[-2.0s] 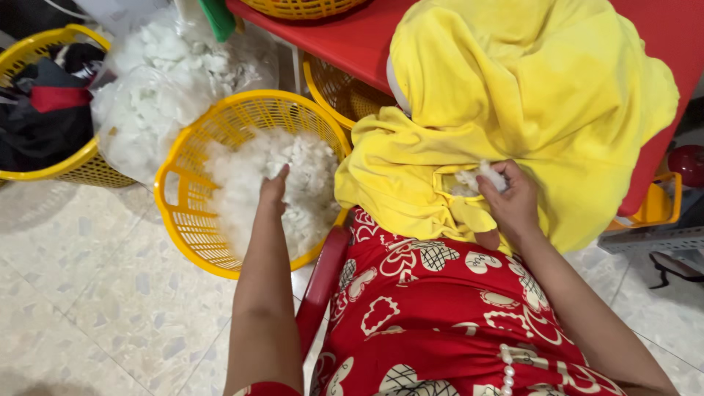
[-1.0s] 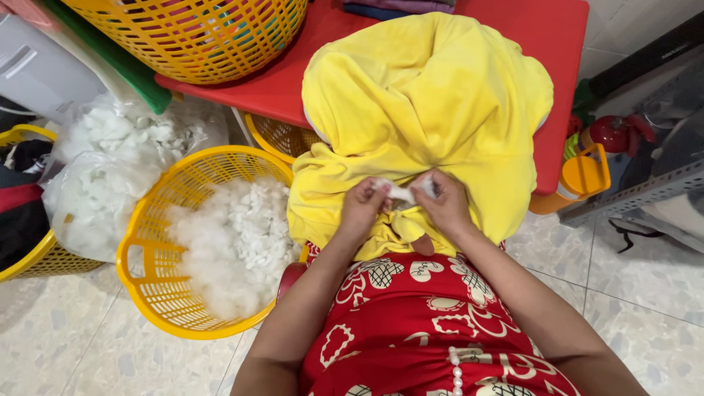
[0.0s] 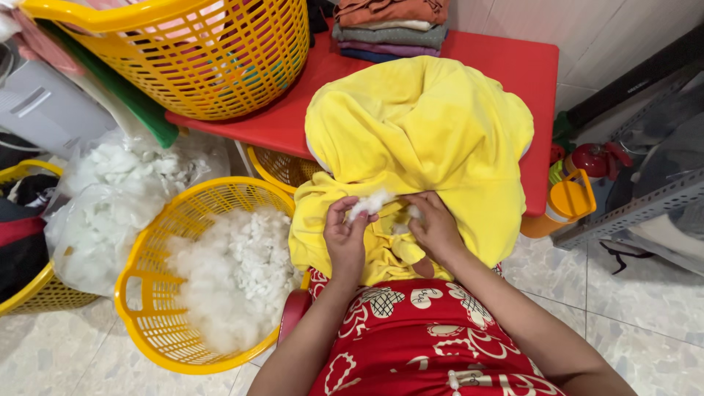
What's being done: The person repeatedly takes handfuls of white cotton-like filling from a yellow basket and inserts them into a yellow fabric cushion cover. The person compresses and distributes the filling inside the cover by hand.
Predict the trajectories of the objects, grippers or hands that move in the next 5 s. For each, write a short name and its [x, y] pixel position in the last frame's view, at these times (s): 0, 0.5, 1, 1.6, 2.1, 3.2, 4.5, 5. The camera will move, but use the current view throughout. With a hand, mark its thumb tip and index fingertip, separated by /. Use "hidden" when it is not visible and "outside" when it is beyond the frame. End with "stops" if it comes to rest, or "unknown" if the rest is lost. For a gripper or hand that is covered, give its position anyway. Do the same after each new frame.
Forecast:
small tuft of white filling: [370, 205] [382, 214] [364, 222] [395, 228] [394, 208] [390, 217] hidden hidden
left hand: [365, 213]/[357, 201] [372, 214]/[369, 211] [370, 220]/[373, 212] [290, 211]/[287, 199] [396, 218]/[390, 200] [388, 222]/[389, 218] [231, 276]/[212, 289] [249, 233]/[240, 248]
right hand: [412, 219]/[402, 194] [409, 216]/[400, 206] [380, 238]/[374, 197] [402, 233]/[397, 210] [404, 216]/[398, 205] [404, 220]/[402, 213] [276, 231]/[258, 218] [378, 253]/[359, 239]

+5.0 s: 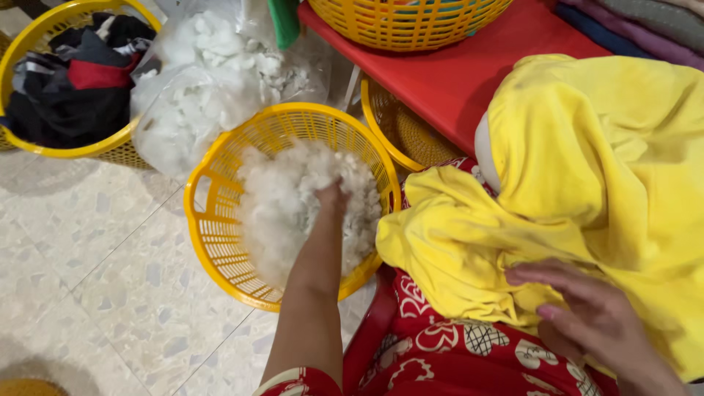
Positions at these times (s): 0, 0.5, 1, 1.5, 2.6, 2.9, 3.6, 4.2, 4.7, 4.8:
yellow fabric cushion cover: [577, 204] [577, 204] [577, 204] [592, 206] [589, 215] [582, 222] [586, 222] [605, 233] [612, 233] [612, 233]
small wad of white filling: hidden hidden hidden [555, 297] [520, 300] [559, 289] [543, 274] [569, 328] [658, 273] [626, 265]
left hand: [333, 171]/[316, 179] [304, 178]/[294, 169] [536, 285]/[548, 267] [494, 313]/[514, 253] [487, 315]/[501, 298] [484, 313]/[482, 273] [481, 314]/[493, 268] [520, 332]/[528, 323] [563, 312]/[558, 268] [561, 297]/[549, 240]
right hand: [535, 312]/[513, 280] [555, 306]/[535, 281] [532, 335]/[534, 305] [560, 305]/[560, 292] [526, 325]/[507, 294] [551, 294]/[544, 278] [533, 279]/[523, 257] [562, 346]/[553, 319] [637, 270]/[643, 255] [607, 270]/[611, 245]

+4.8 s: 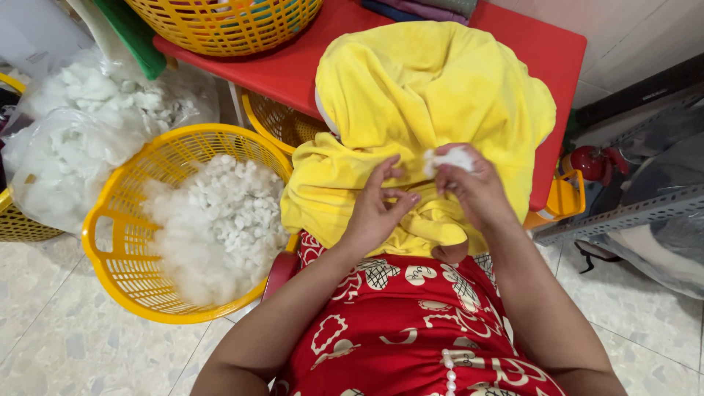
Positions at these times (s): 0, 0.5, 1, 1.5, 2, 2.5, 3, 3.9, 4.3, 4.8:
yellow fabric cushion cover: [420, 134] [420, 134] [420, 134] [420, 134] [420, 134] [455, 130] [459, 121] [450, 127] stops
small wad of white filling: [452, 161] [305, 177] [248, 198] hidden hidden hidden hidden hidden hidden hidden
large clump of white filling: hidden hidden hidden hidden hidden hidden [479, 108] [431, 172] [445, 169] [448, 173]
left hand: [415, 198]/[398, 160] [299, 171]/[297, 161] [226, 201]/[232, 204] [199, 222]/[202, 231] [273, 174]/[271, 159] [435, 195]/[417, 148] [444, 121]/[429, 78] [422, 208]/[406, 165] [418, 236]/[416, 219] [417, 238]/[415, 226]
right hand: [442, 169]/[440, 150] [309, 196]/[302, 164] [244, 201]/[251, 193] [245, 202]/[245, 161] [368, 186]/[362, 186] [440, 192]/[453, 158] [491, 126]/[511, 85] [440, 178]/[443, 158] [450, 177]/[459, 156] [455, 181]/[460, 153]

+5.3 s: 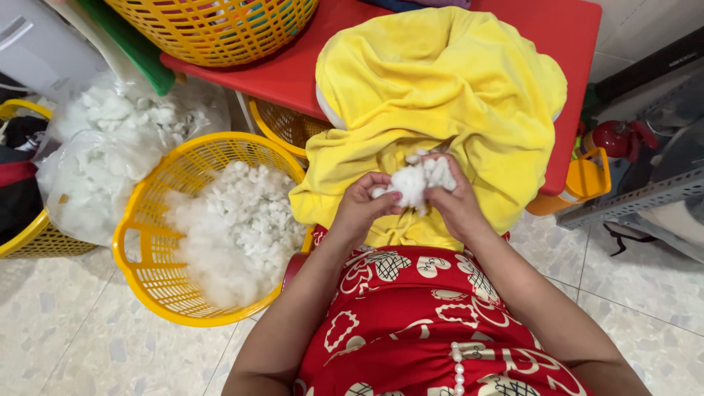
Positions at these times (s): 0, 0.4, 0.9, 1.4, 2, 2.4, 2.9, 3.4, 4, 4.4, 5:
large clump of white filling: [419, 180] [425, 184] [427, 187] [451, 186] [424, 196] [423, 194] [398, 193] [426, 208] [456, 184] [432, 179] [449, 178]
left hand: [395, 195]/[392, 182] [395, 195]/[396, 186] [400, 194]/[399, 189] [362, 180]/[366, 168] [406, 172]/[411, 186] [389, 162]/[390, 160] [490, 185]/[475, 180] [421, 170]/[414, 161] [410, 183]/[407, 180] [415, 197]/[415, 194] [279, 197]/[283, 200]
right hand: [424, 191]/[427, 155] [413, 197]/[418, 175] [419, 195]/[423, 175] [443, 193]/[444, 170] [416, 204]/[411, 184] [411, 196]/[410, 183] [410, 189]/[400, 183] [416, 226]/[414, 207] [443, 188]/[445, 168] [425, 183]/[428, 164] [441, 182]/[452, 164]

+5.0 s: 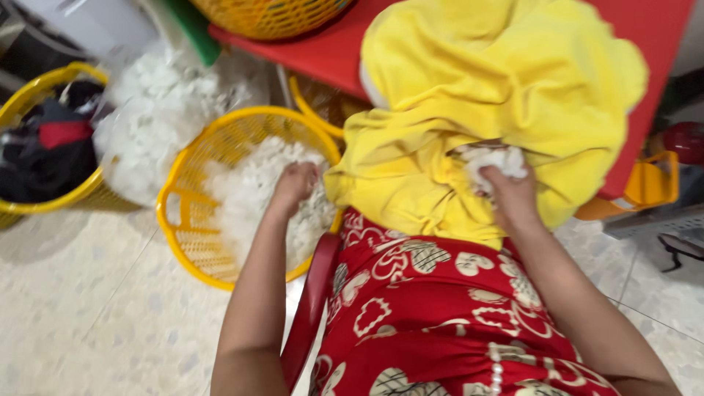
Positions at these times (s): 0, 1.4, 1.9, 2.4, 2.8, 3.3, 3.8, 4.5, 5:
large clump of white filling: [494, 166] [487, 187] [460, 160] [460, 161] [450, 148] [460, 148] [452, 148] [446, 155] [442, 165]
left hand: [313, 173]/[317, 176] [323, 192]/[313, 186] [305, 149]/[298, 132] [439, 158]/[442, 149] [431, 165]/[427, 155] [394, 149]/[390, 140] [440, 172]/[435, 154] [434, 171]/[429, 163] [432, 176]/[432, 159]
right hand: [484, 170]/[499, 151] [479, 199]/[485, 187] [456, 179]/[461, 160] [450, 183]/[460, 145] [443, 174]/[445, 150] [473, 157]/[474, 151] [443, 180]/[443, 138] [443, 193]/[442, 142] [449, 188]/[444, 141]

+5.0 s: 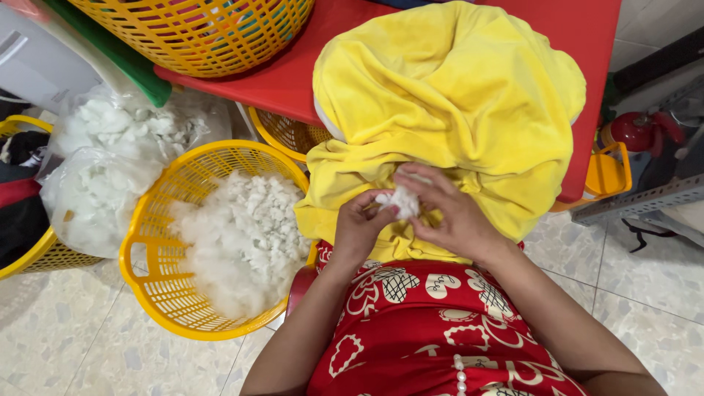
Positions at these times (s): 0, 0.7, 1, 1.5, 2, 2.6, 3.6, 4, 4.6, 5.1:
large clump of white filling: [400, 202] [408, 193] [411, 182] [411, 182] [411, 182] [410, 189] [414, 199] [418, 203] [419, 218] [441, 196]
left hand: [396, 208]/[394, 190] [388, 209]/[381, 206] [350, 190]/[347, 186] [399, 211]/[396, 193] [253, 204]/[246, 196] [318, 190]/[315, 177] [394, 198]/[390, 196] [359, 184]/[355, 186] [425, 175]/[415, 165] [391, 188]/[387, 186]
right hand: [412, 221]/[399, 178] [414, 214]/[418, 206] [455, 184]/[458, 178] [398, 229]/[387, 192] [417, 222]/[408, 197] [418, 214]/[415, 185] [413, 208]/[416, 194] [416, 213]/[422, 203] [419, 228]/[421, 212] [431, 203]/[436, 189]

